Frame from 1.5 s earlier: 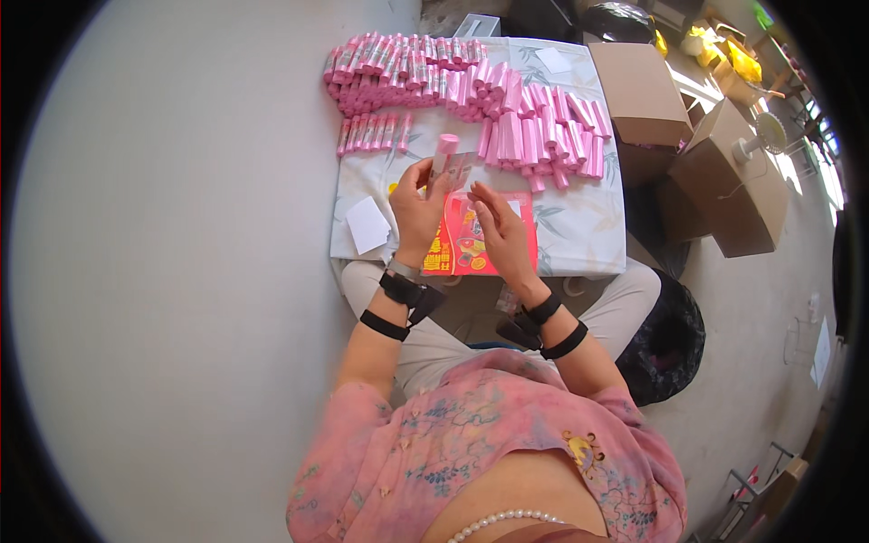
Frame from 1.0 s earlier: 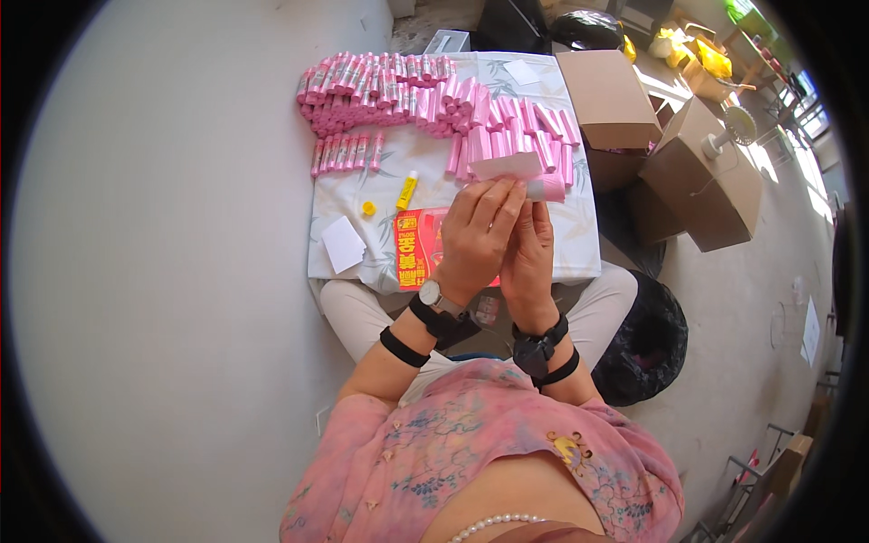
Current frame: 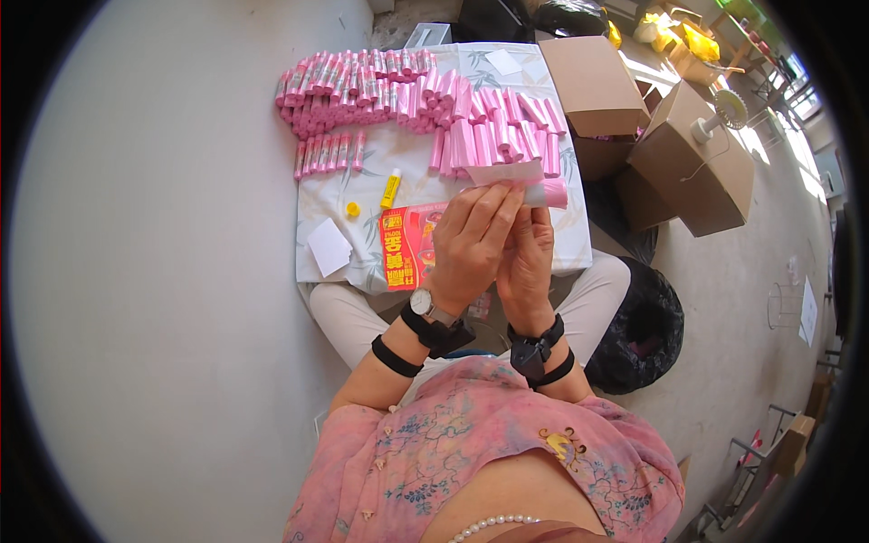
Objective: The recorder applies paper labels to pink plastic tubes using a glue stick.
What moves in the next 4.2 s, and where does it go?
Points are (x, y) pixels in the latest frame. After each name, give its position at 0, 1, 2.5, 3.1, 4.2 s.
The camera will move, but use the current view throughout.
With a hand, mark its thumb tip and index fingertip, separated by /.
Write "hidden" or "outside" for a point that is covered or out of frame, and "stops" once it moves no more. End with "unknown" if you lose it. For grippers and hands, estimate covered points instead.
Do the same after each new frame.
pink plastic tube: (519, 195) (527, 197) (536, 197) (533, 193) (536, 187)
printed paper label: (506, 176) (518, 184) (535, 188) stops
left hand: (506, 216)/(519, 187) (517, 214)/(530, 185) (526, 205)/(529, 192) (526, 198)/(529, 189) (523, 197)/(528, 177)
right hand: (522, 207)/(518, 181) (532, 208)/(534, 184) (544, 200)/(547, 184) (542, 196)/(543, 185) (546, 189)/(543, 177)

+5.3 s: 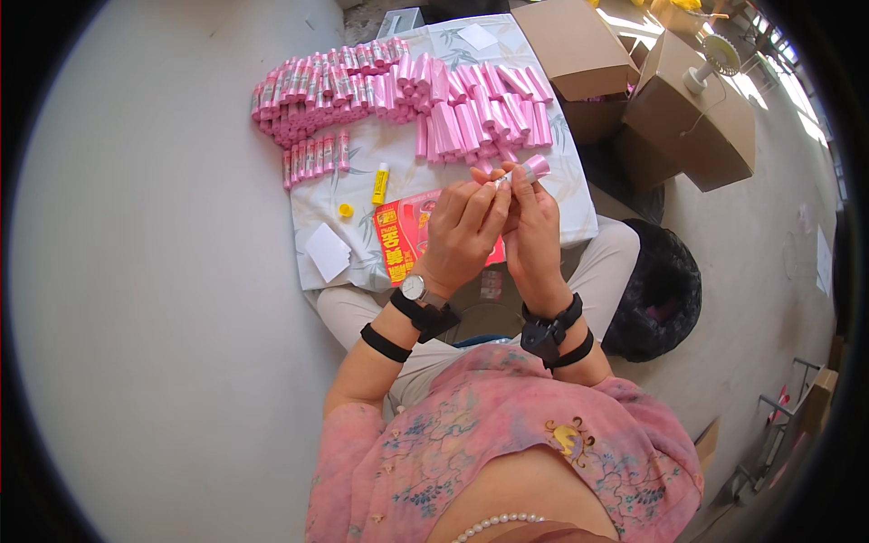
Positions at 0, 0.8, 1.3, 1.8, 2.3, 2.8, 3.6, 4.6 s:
pink plastic tube: (508, 178) (493, 188) (442, 194) (426, 195) (418, 190) (356, 174) (405, 165) (409, 196)
printed paper label: (508, 178) (493, 188) (444, 192) (428, 196) (418, 190) (357, 174) (407, 168) (409, 196)
left hand: (489, 209)/(507, 185) (474, 222)/(477, 208) (441, 210)/(430, 191) (431, 206)/(418, 182) (410, 189)/(411, 182) (352, 168)/(356, 168) (410, 164)/(408, 160) (398, 176)/(404, 183)
right hand: (524, 169)/(505, 169) (536, 168)/(493, 176) (472, 198)/(458, 174) (451, 216)/(446, 189) (437, 204)/(432, 195) (431, 212)/(422, 209) (422, 195)/(420, 192) (429, 215)/(423, 215)

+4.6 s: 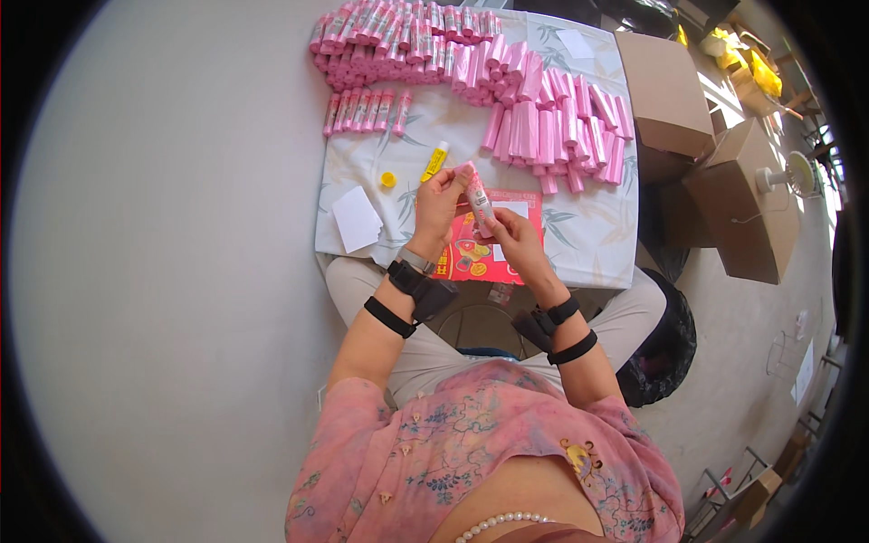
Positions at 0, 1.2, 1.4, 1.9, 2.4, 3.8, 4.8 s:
pink plastic tube: (478, 198) (457, 166) (427, 131) (406, 112) stops
printed paper label: (478, 198) (457, 164) (428, 128) (407, 109) stops
pink plastic tube: (493, 128) (493, 128) (493, 128) (493, 128) (497, 123) (572, 267) (565, 267)
left hand: (467, 167)/(469, 176) (461, 176)/(451, 170) (436, 144)/(425, 140) (408, 121)/(396, 114) (499, 141)/(486, 131) (511, 277)/(506, 256) (503, 272)/(489, 277)
right hand: (485, 219)/(476, 215) (455, 210)/(463, 184) (457, 213)/(473, 176) (488, 223)/(501, 191) (502, 229)/(511, 201) (578, 250)/(564, 229) (573, 248)/(561, 228)

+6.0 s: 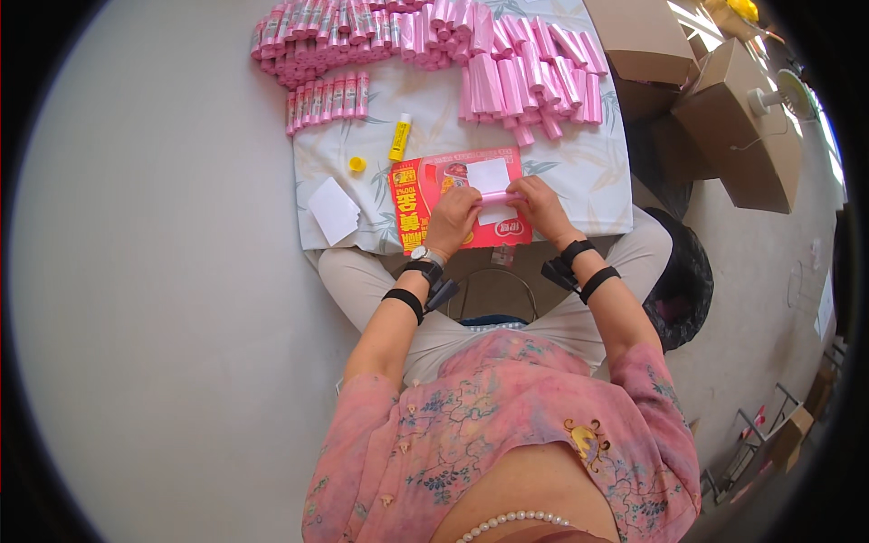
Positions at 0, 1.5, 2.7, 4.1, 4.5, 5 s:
pink plastic tube: (494, 198) (496, 199) (487, 194) (424, 142) (437, 146) (559, 175)
printed paper label: (490, 183) (486, 177) (489, 172) (438, 138) (437, 145) (542, 135)
left hand: (479, 209)/(478, 198) (495, 211)/(494, 200) (488, 195)/(482, 187) (427, 144)/(427, 138) (444, 165)/(421, 138) (549, 207)/(569, 172)
right hand: (512, 202)/(514, 192) (521, 204)/(511, 194) (506, 199)/(499, 186) (500, 212)/(498, 190) (461, 177)/(459, 143) (559, 191)/(558, 151)

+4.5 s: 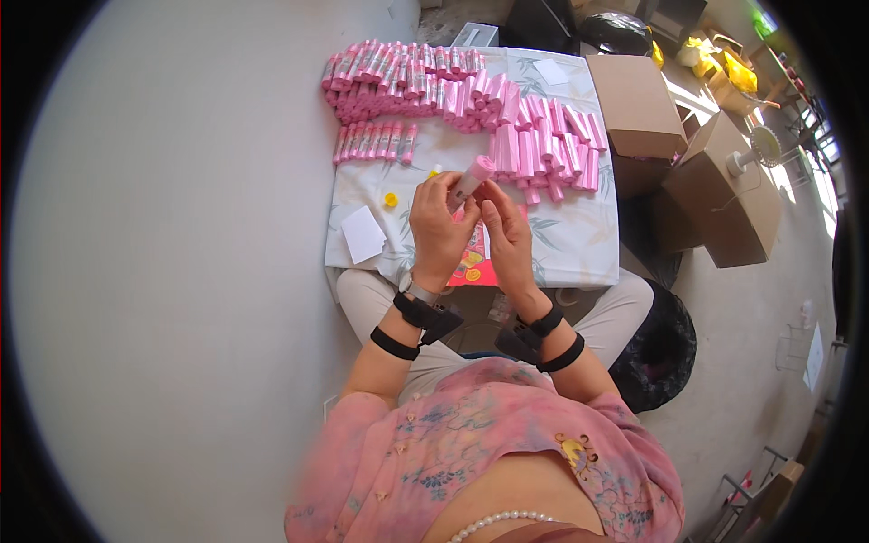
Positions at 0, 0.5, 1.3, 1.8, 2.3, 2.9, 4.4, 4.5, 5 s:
pink plastic tube: (468, 182) (554, 203) (583, 210) (578, 211) (579, 215) (579, 217) (580, 211) stops
printed paper label: (466, 186) (546, 181) (574, 189) (568, 189) (571, 196) (572, 201) (584, 202) stops
left hand: (471, 198)/(458, 174) (546, 224)/(561, 194) (571, 234)/(589, 205) (563, 233)/(581, 203) (569, 242)/(588, 209) (565, 235)/(588, 207) (567, 217)/(581, 204) (568, 216)/(580, 204) (568, 212)/(572, 202)
right hand: (483, 207)/(484, 184) (554, 217)/(555, 190) (583, 224)/(584, 193) (579, 224)/(581, 194) (582, 227)/(581, 201) (579, 227)/(585, 204) (584, 217)/(589, 199) stops

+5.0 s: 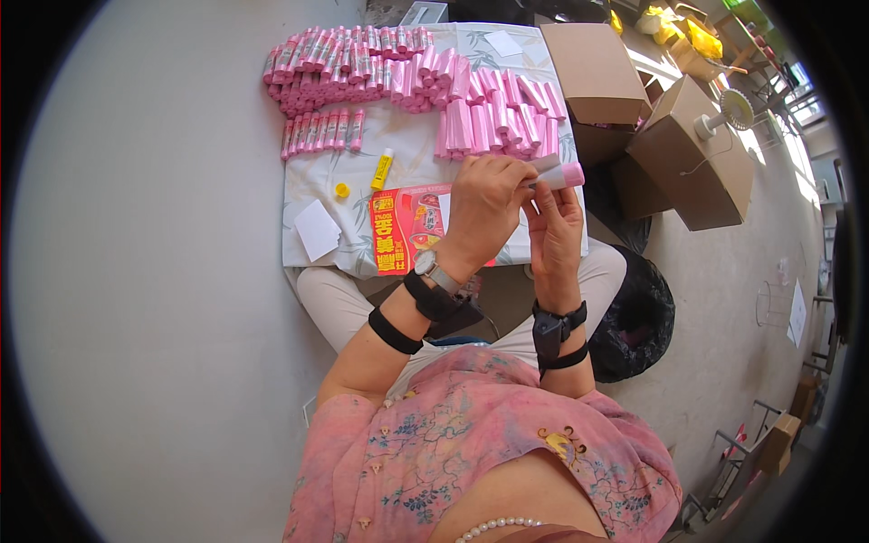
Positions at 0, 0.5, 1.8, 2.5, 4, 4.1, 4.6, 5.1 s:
pink plastic tube: (539, 181) (536, 176) (547, 182) (525, 189) (502, 195) (500, 193) (449, 209) (434, 191)
printed paper label: (546, 175) (541, 168) (554, 180) (530, 187) (502, 195) (500, 193) (453, 211) (434, 191)
left hand: (529, 187)/(533, 176) (526, 183)/(525, 177) (527, 198)/(535, 178) (501, 214)/(513, 201) (479, 227)/(484, 216) (473, 224)/(477, 214) (441, 204)/(426, 188) (429, 192)/(427, 184)
right hand: (543, 187)/(548, 168) (540, 183)/(543, 161) (551, 190)/(548, 161) (521, 184)/(515, 173) (549, 178)/(501, 177) (558, 174)/(517, 163) (465, 227)/(470, 207) (441, 211)/(445, 214)

